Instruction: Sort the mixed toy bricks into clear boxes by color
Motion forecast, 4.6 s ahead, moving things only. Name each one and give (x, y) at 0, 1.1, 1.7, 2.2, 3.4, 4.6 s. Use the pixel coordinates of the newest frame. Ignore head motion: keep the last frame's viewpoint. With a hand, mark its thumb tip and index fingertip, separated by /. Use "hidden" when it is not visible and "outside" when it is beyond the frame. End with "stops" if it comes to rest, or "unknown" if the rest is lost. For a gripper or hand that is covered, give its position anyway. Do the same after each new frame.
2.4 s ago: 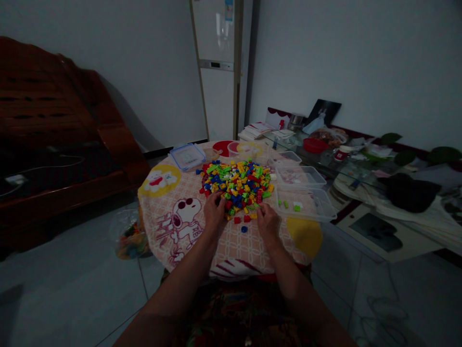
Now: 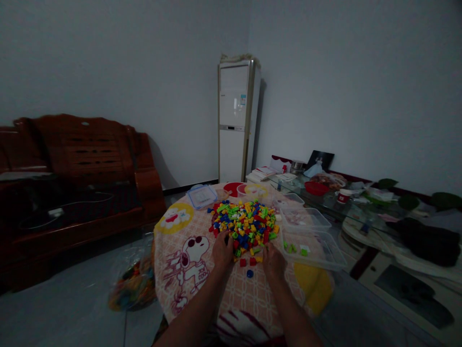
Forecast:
left hand: (230, 237)/(231, 233) (231, 239)/(232, 234) (231, 240)/(232, 234) (231, 239)/(232, 234) (231, 240)/(233, 234) (239, 243)/(236, 232)
right hand: (267, 249)/(265, 248) (293, 243)/(292, 236) (268, 250)/(270, 249) (270, 249)/(269, 245) (259, 253)/(258, 248) (270, 251)/(266, 246)

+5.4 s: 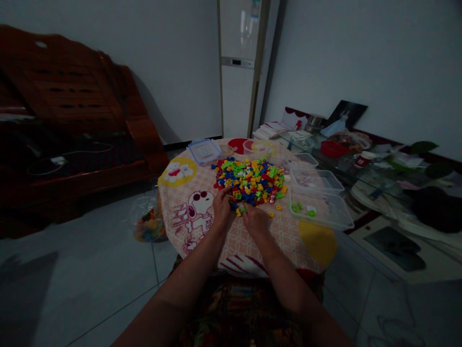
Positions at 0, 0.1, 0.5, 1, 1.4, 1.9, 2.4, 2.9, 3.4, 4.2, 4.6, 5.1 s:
green toy brick: (243, 207) (244, 208) (270, 203) hidden hidden hidden hidden hidden hidden hidden hidden hidden
green toy brick: hidden hidden hidden hidden hidden hidden hidden hidden hidden (255, 207) (271, 211) (305, 198)
left hand: (228, 196)/(231, 188) (230, 198)/(233, 188) (232, 199)/(234, 189) (232, 199)/(234, 188) (229, 198)/(232, 189) (232, 202)/(231, 193) (227, 199)/(227, 191) (227, 205)/(230, 199) (230, 204)/(232, 199) (254, 212)/(257, 203) (239, 201)/(240, 194) (237, 204)/(238, 198)
right hand: (246, 212)/(244, 209) (248, 212)/(246, 209) (271, 205)/(272, 203) (292, 205)/(292, 198) (262, 207)/(258, 207) (261, 209)/(256, 208) (260, 208)/(256, 207) (261, 208)/(256, 207) (259, 209)/(254, 209) (255, 208)/(254, 213) (268, 210)/(268, 210) (302, 201)/(305, 195)

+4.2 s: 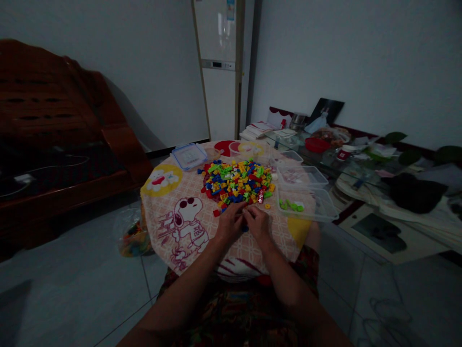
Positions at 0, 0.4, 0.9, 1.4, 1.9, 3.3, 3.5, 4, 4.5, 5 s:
green toy brick: (244, 209) (259, 211) (291, 195) hidden hidden hidden hidden hidden hidden hidden
green toy brick: hidden hidden hidden (225, 202) (244, 215) hidden hidden hidden hidden hidden
left hand: (243, 214)/(246, 205) (228, 205)/(228, 197) (226, 207)/(227, 201) (223, 205)/(224, 199) (241, 214)/(246, 213) (216, 203)/(221, 198) (212, 202)/(219, 198) (213, 213)/(210, 209) (217, 204)/(218, 197) (217, 203)/(219, 201)
right hand: (244, 210)/(243, 215) (257, 210)/(257, 211) (288, 199)/(292, 192) (253, 215)/(247, 214) (246, 217)/(243, 213) (275, 207)/(276, 198) (257, 215)/(253, 210) (254, 217)/(249, 214) (254, 217)/(249, 215) (244, 200)/(245, 193)

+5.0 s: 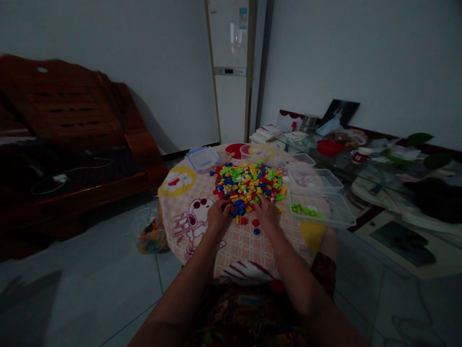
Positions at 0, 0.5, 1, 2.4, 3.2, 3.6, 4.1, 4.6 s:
green toy brick: (257, 200) (269, 201) hidden hidden hidden hidden hidden hidden
right hand: (256, 202)/(257, 195) (267, 204)/(267, 199) (290, 203)/(293, 194) (276, 203)/(276, 198) (254, 206)/(252, 198) (256, 204)/(252, 200) (266, 210)/(265, 209) (264, 210)/(266, 206)

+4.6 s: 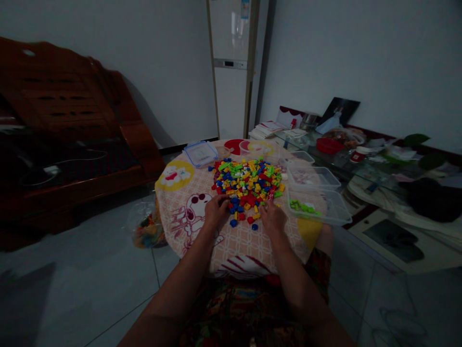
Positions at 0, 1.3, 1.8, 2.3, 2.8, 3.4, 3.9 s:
right hand: (262, 206)/(264, 203) (242, 205)/(244, 204) (247, 206)/(244, 205) (246, 204)/(244, 204) (291, 197)/(290, 192) (262, 204)/(260, 198) (263, 204)/(259, 198)

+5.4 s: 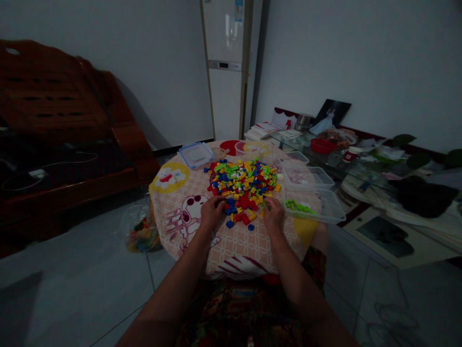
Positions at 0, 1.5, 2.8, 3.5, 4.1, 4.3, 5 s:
right hand: (266, 206)/(261, 200) (266, 203)/(261, 201) (268, 198)/(262, 193) (244, 205)/(240, 203) (253, 201)/(250, 194) (251, 200)/(249, 195) (261, 201)/(256, 198)

